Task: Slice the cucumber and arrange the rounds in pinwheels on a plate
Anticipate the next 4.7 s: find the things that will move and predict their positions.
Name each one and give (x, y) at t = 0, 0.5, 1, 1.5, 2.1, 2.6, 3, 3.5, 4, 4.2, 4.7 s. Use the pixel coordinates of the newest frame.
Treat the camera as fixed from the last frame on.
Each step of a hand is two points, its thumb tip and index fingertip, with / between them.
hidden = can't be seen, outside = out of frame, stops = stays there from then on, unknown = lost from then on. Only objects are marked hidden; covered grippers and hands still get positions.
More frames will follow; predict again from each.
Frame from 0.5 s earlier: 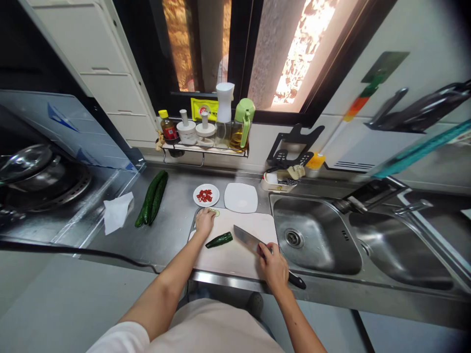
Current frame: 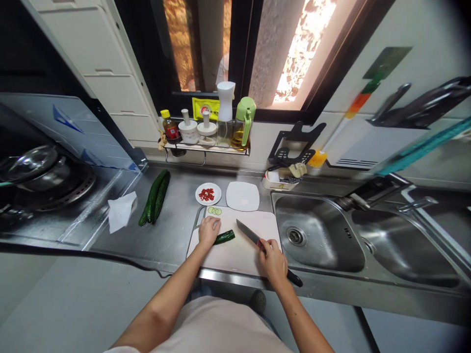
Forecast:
kitchen knife with black handle: (257, 240) (245, 238) (241, 240) (240, 239) (239, 240) (242, 248) (240, 244) (237, 238) (238, 241) (236, 238) (238, 243)
left hand: (219, 222)/(220, 219) (230, 240)/(232, 232) stops
right hand: (264, 251)/(259, 240) (250, 245)/(247, 243) (245, 246)/(244, 246) (243, 246)/(243, 244) (244, 250)/(243, 246) (248, 257)/(245, 252) (247, 254)/(243, 248) (243, 248)/(240, 243) (244, 250)/(241, 247) (243, 247)/(240, 244) (245, 252)/(240, 248)

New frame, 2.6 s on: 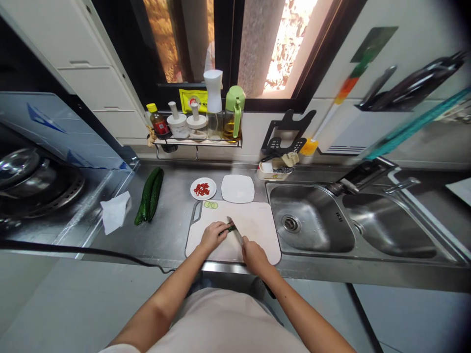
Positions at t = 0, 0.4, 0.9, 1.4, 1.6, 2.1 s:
kitchen knife with black handle: (240, 238) (237, 235) (234, 230) (235, 233) (234, 230) (235, 234)
right hand: (245, 247)/(243, 242) (244, 243)/(241, 239) (240, 238)/(238, 234) (241, 240)/(239, 237) (240, 237)/(237, 235) (242, 242)/(238, 239)

